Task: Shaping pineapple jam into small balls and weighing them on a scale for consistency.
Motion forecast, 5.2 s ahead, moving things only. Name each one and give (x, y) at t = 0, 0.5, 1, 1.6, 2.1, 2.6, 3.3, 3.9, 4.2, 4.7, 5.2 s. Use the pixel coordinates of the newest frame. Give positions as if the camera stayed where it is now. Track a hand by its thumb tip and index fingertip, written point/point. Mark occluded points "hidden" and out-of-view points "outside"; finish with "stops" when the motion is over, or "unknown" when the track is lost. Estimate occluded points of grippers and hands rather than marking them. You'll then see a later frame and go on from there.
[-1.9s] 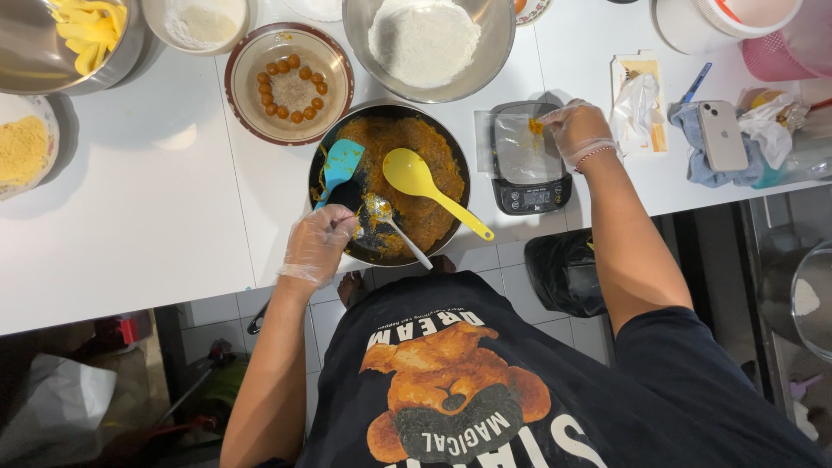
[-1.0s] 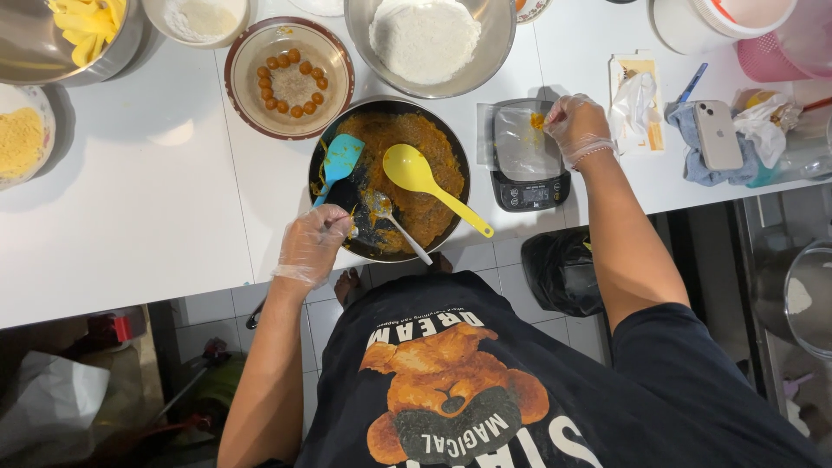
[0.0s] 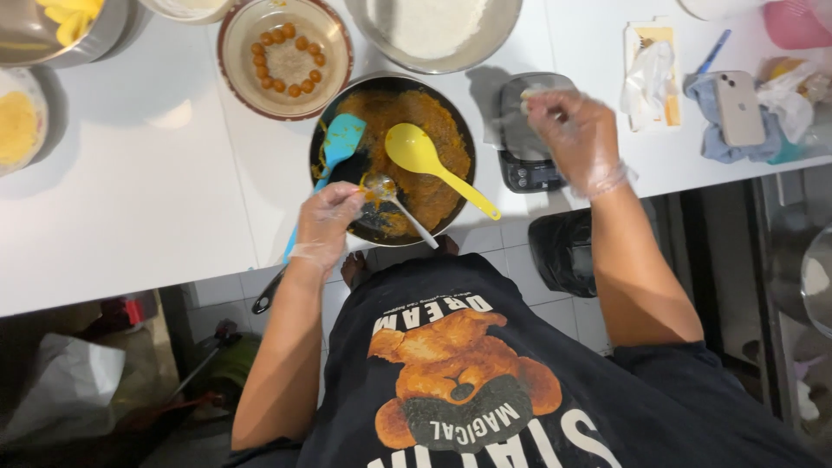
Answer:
pineapple jam ball: (546, 98) (546, 98) (546, 98) (546, 98) (546, 98) (546, 98) (546, 98) (547, 108) (548, 101) (590, 74) hidden
small pinch of pineapple jam: (367, 195) (386, 196) (373, 193) (393, 183) (399, 174) (554, 89) hidden hidden hidden hidden hidden
left hand: (359, 199)/(359, 193) (379, 194)/(383, 192) (381, 189)/(387, 191) (394, 189)/(393, 189) (400, 190)/(401, 176) (353, 196)/(355, 169) (353, 213)/(340, 175) (516, 180)/(490, 147) (522, 180)/(512, 161) (525, 179)/(511, 158) (465, 120)/(508, 102)
right hand: (520, 120)/(520, 105) (370, 203)/(378, 189) (374, 191)/(374, 194) (399, 182)/(395, 181) (393, 192)/(400, 167) (563, 96)/(556, 88) (576, 96)/(572, 71) (545, 115)/(531, 97) (546, 104)/(537, 94) (587, 75)/(574, 71) (516, 177)/(496, 132)

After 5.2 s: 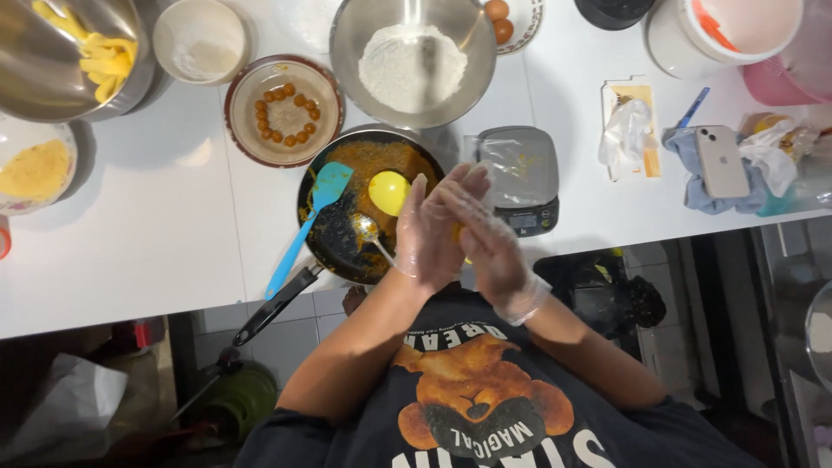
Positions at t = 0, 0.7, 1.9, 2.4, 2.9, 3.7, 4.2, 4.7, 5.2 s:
pineapple jam ball: hidden hidden hidden hidden (333, 267) (278, 182) (270, 143) (263, 110) (263, 110)
left hand: (420, 176)/(466, 159) (357, 225)/(306, 231) (414, 245)/(360, 227) (379, 240)/(351, 201) (294, 212)/(360, 194) (74, 265)/(146, 229) outside/(55, 339) (167, 316)/(167, 285) (250, 343)/(244, 334)
right hand: (465, 230)/(449, 187) (341, 326)/(323, 255) (388, 287)/(387, 233) (427, 227)/(391, 222) (385, 242)/(323, 201) (266, 156)/(260, 171) (265, 86)/(280, 104) (322, 225)/(318, 217) (371, 274)/(395, 265)

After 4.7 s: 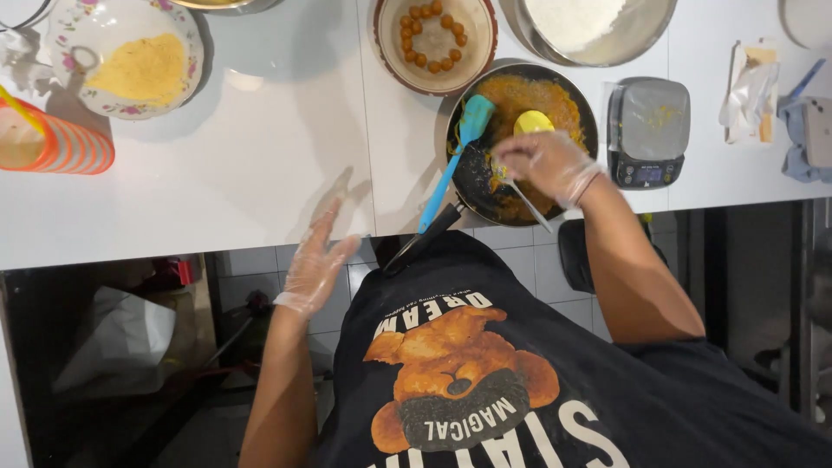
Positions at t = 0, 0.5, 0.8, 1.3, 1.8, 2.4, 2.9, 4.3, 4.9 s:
pineapple jam ball: hidden hidden hidden (521, 193) (540, 190) (551, 165) hidden (696, 119) (658, 118)
left hand: (358, 237)/(338, 206) (414, 271)/(392, 265) (419, 274)/(392, 269) (418, 273)/(391, 277) (399, 242)/(367, 242) (580, 170)/(577, 155) (593, 150)/(615, 146) (484, 204)/(468, 161) (490, 215)/(467, 159)
right hand: (504, 157)/(494, 148) (505, 216)/(526, 208) (511, 205)/(514, 206) (529, 199)/(520, 195) (550, 197)/(556, 175) (568, 174)/(574, 156) (603, 176)/(607, 155) (781, 120)/(792, 108) (645, 125)/(652, 93)

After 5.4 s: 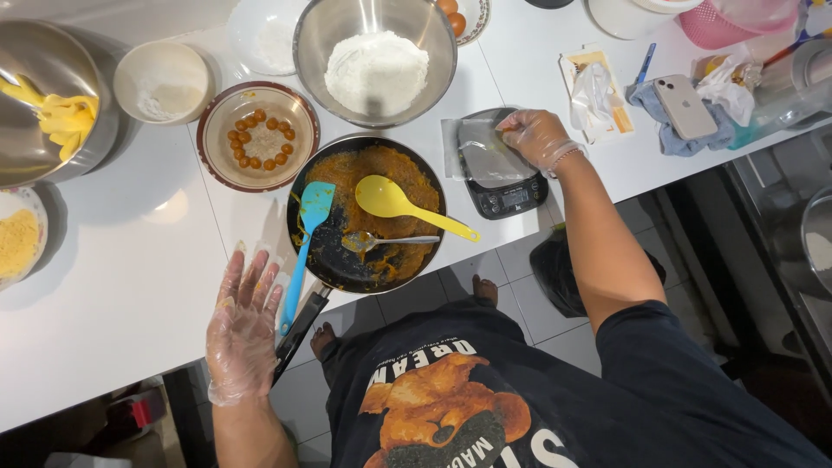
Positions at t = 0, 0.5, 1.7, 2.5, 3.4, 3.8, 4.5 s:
pineapple jam ball: (502, 131) (440, 218) hidden hidden hidden (372, 253) (297, 138)
left hand: (222, 307)/(241, 253) (322, 240)/(369, 206) (373, 248)/(411, 230) (361, 237)/(355, 215) (372, 250)/(349, 211) (337, 216)/(368, 183) (165, 371)/(174, 324)
right hand: (506, 136)/(499, 132) (434, 234)/(422, 205) (436, 236)/(431, 224) (384, 270)/(360, 219) (365, 251)/(340, 212) (452, 193)/(428, 190) (283, 109)/(281, 128)

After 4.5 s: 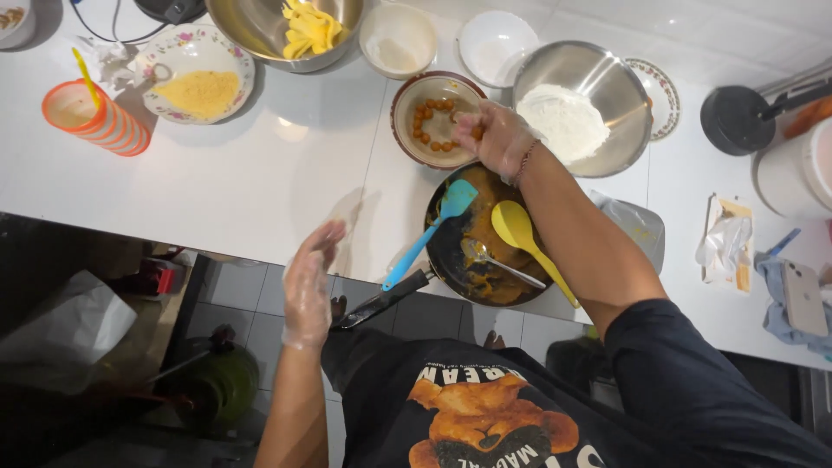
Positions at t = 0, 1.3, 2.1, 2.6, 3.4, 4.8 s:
pineapple jam ball: hidden hidden (510, 254) (546, 249) (604, 242) (643, 239)
left hand: (316, 255)/(335, 223) (382, 312)/(354, 307) (386, 303)/(354, 299) (368, 324)/(354, 309) (373, 302)/(352, 279) (378, 303)/(351, 285)
right hand: (479, 103)/(465, 117) (486, 287)/(465, 272) (514, 251)/(509, 241) (484, 287)/(478, 273) (599, 250)/(605, 230) (662, 238)/(663, 221)

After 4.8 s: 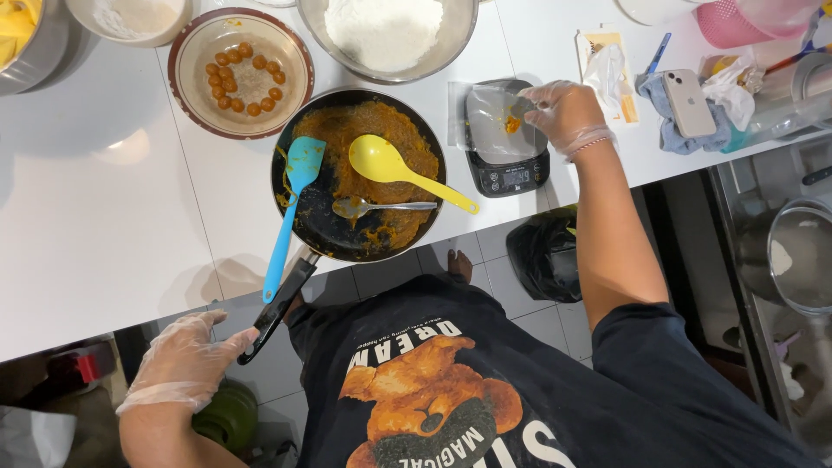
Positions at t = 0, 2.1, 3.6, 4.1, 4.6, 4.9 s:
pineapple jam ball: (512, 124) hidden hidden (403, 207) (348, 157) (321, 131)
left hand: (251, 329)/(222, 319) (327, 244)/(388, 171) (371, 255)/(397, 196) (338, 177)/(404, 162) (380, 228)/(392, 182) (186, 287)/(220, 230)
right hand: (528, 115)/(524, 96) (425, 210)/(428, 174) (378, 247)/(353, 156) (411, 217)/(349, 155) (420, 233)/(376, 211) (355, 162)/(330, 159)

